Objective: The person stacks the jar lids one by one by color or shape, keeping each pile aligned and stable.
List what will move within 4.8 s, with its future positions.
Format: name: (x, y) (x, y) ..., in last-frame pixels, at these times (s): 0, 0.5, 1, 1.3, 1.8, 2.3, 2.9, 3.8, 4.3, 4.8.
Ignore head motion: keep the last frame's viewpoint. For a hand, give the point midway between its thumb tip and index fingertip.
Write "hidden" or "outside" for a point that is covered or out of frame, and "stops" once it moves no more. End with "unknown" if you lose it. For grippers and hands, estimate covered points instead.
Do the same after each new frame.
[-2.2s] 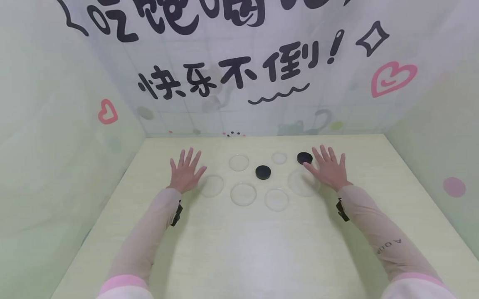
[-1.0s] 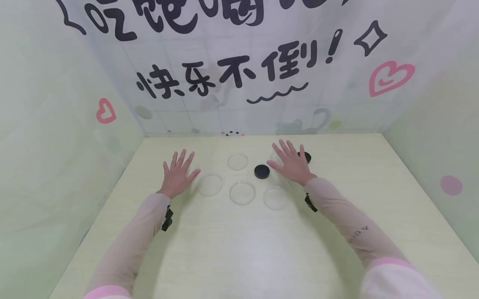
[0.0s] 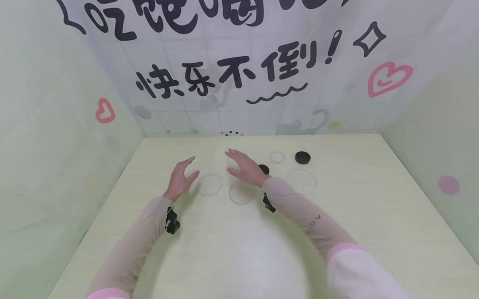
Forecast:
clear round lid: (210, 184) (210, 184) (210, 184) (210, 184) (209, 185) (209, 184) (209, 182) (225, 167) (244, 164) (264, 163)
left hand: (196, 164) (197, 172) (196, 176) (198, 179) (198, 181) (198, 182) (197, 179) (213, 162) (232, 159) (252, 158)

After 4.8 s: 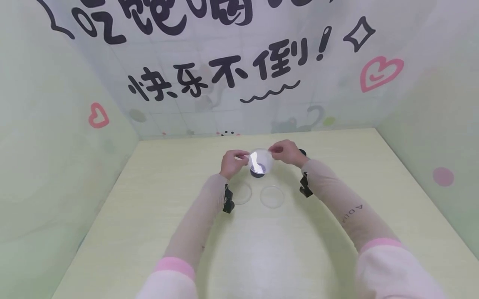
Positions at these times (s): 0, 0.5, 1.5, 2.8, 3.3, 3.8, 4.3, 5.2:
clear round lid: (260, 162) (281, 164) (297, 173) stops
left hand: (248, 157) (270, 162) (287, 172) (286, 176) (285, 172) (271, 162) (255, 159) (224, 166)
right hand: (271, 153) (294, 158) (309, 168) (308, 170) (310, 168) (300, 163) (282, 163) (251, 172)

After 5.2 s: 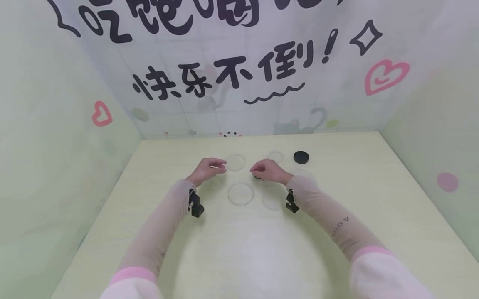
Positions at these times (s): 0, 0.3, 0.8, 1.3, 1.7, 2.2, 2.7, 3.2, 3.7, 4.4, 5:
clear round lid: (240, 194) (240, 194) (240, 194) (240, 194) (240, 194) (240, 194) (240, 194) (240, 192) (246, 185) (264, 174) (286, 172)
left hand: (226, 167) (226, 174) (229, 183) (230, 186) (231, 187) (231, 188) (232, 187) (232, 185) (238, 176) (257, 165) (278, 164)
right hand: (253, 173) (250, 178) (249, 183) (248, 185) (248, 186) (248, 186) (248, 185) (249, 183) (255, 175) (274, 164) (296, 163)

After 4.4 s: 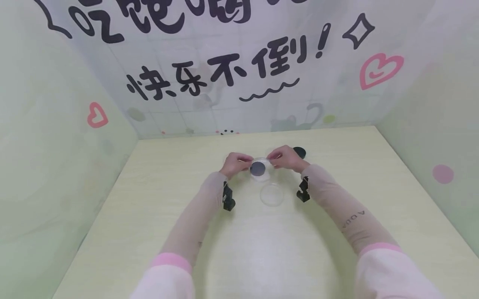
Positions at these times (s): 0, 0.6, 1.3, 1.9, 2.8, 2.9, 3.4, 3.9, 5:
clear round lid: (261, 170) (282, 169) (294, 173) (296, 175) stops
left hand: (254, 162) (275, 161) (285, 168) (287, 172) (288, 174) (288, 174) (289, 172) (287, 167) (250, 161)
right hand: (271, 161) (293, 159) (303, 163) (306, 166) (306, 168) (306, 168) (305, 167) (306, 165) (273, 160)

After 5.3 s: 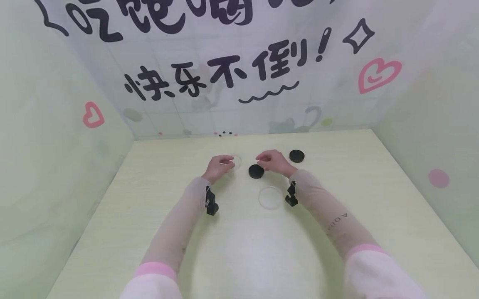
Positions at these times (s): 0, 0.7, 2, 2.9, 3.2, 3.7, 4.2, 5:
smaller clear round lid: (234, 161) (234, 161) (229, 167) (222, 175) (221, 177) stops
left hand: (234, 162) (226, 161) (220, 167) (213, 174) (212, 176) stops
right hand: (258, 162) (241, 158) (238, 164) (232, 171) stops

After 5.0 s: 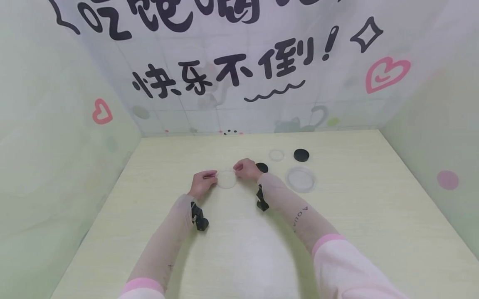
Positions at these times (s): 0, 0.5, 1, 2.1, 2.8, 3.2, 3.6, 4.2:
smaller clear round lid: (226, 178) (229, 172) (242, 167) (278, 165) (296, 170) (300, 174) stops
left hand: (217, 176) (221, 170) (233, 165) (269, 163) (288, 168) (293, 172) stops
right hand: (236, 172) (240, 166) (252, 160) (290, 160) (308, 165) (311, 169) stops

